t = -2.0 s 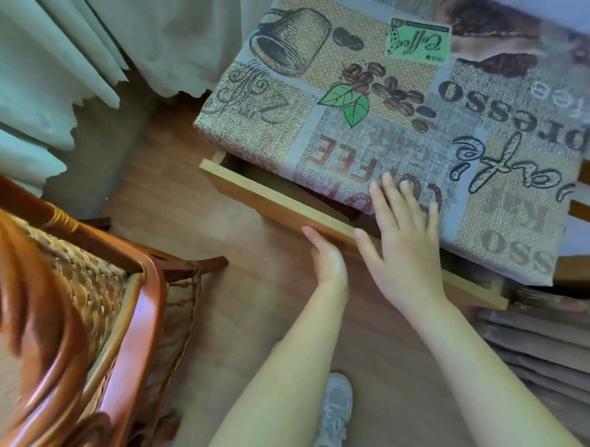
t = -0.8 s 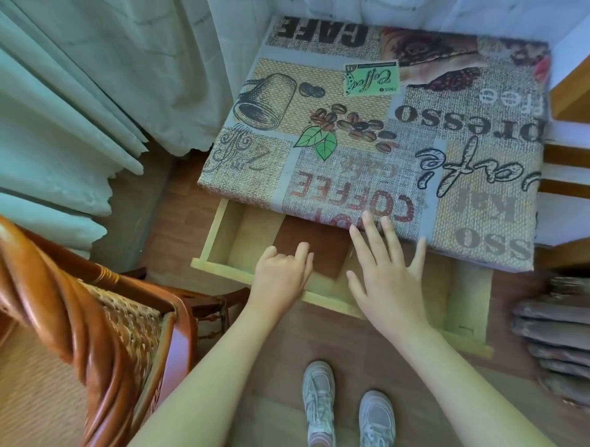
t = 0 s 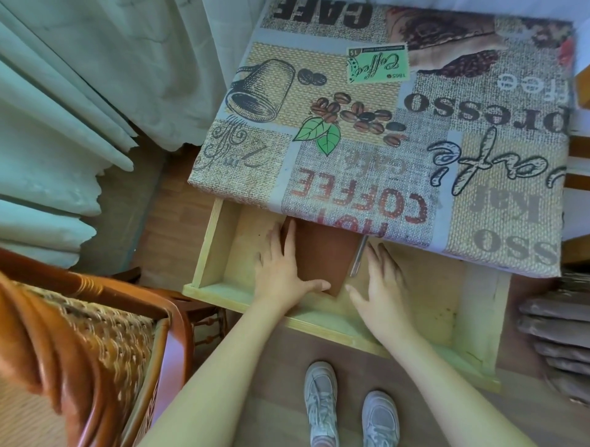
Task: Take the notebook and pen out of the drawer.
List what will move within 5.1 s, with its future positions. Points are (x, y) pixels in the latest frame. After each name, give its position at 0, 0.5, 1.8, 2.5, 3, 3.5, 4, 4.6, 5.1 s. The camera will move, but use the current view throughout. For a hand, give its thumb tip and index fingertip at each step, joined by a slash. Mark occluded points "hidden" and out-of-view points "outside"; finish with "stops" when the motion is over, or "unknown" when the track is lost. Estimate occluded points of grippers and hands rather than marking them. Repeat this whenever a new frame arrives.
brown notebook: (321, 255) (321, 254) (312, 258) (315, 261) (318, 263) (317, 279) (319, 332) (365, 161) (368, 127)
slim pale pen: (359, 255) (359, 255) hidden hidden (362, 255) (368, 280) (382, 351) (432, 192) (420, 147)
left hand: (330, 283)/(288, 219) (326, 285)/(293, 220) (296, 252)/(274, 233) (295, 266)/(283, 233) (288, 266)/(283, 233) (281, 283)/(279, 245) (272, 348)/(269, 295) (316, 181)/(311, 130) (334, 131)/(323, 94)
right hand: (347, 284)/(368, 244) (337, 277)/(353, 242) (345, 263)/(344, 249) (337, 263)/(355, 239) (351, 264)/(365, 246) (355, 282)/(368, 260) (365, 342)/(379, 306) (410, 185)/(442, 153) (407, 146)/(431, 120)

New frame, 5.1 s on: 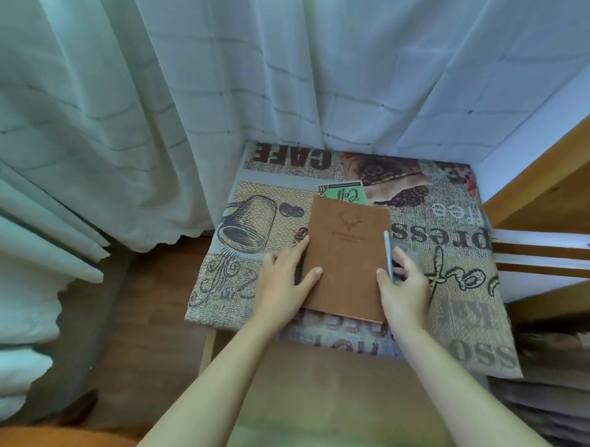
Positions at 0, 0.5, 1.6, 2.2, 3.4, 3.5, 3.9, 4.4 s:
wooden drawer: (336, 396) (336, 396) (343, 392) (351, 358) hidden hidden hidden hidden
left hand: (321, 265)/(307, 232) (349, 298)/(308, 238) outside/(320, 385) (347, 375)/(330, 299) (358, 281)/(317, 230) (357, 280)/(315, 228) (357, 280)/(317, 229) (337, 265)/(308, 232)
right hand: (380, 269)/(394, 246) (361, 275)/(375, 248) (354, 351)/(338, 313) (352, 354)/(359, 310) (392, 276)/(391, 261) (392, 275)/(391, 260) (393, 274)/(392, 250) (403, 277)/(398, 256)

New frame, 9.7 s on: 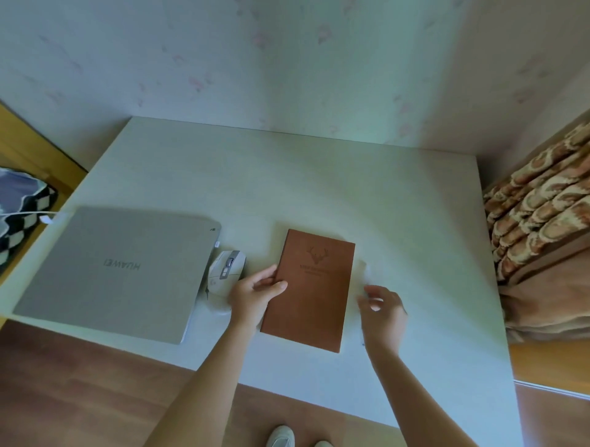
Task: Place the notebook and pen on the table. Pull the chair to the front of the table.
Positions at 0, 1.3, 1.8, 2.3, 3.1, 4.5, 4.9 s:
slim pale pen: (365, 300) (349, 305) stops
left hand: (286, 287)/(276, 268) outside unknown
right hand: (364, 297)/(364, 288) outside unknown

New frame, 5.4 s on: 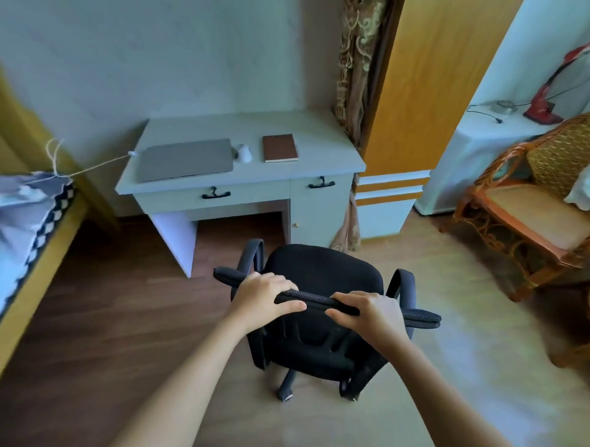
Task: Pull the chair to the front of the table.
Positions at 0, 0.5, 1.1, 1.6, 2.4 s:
black office chair: (321, 312) (257, 285) (209, 250) (201, 236) (203, 239)
left hand: (307, 302)/(297, 293) (230, 268)/(226, 267) (176, 216)/(177, 220) (171, 202)/(171, 203) (172, 208)/(170, 203)
right hand: (328, 310)/(333, 297) (250, 273)/(258, 266) (196, 220)/(200, 214) (189, 203)/(192, 200) (203, 205)/(200, 198)

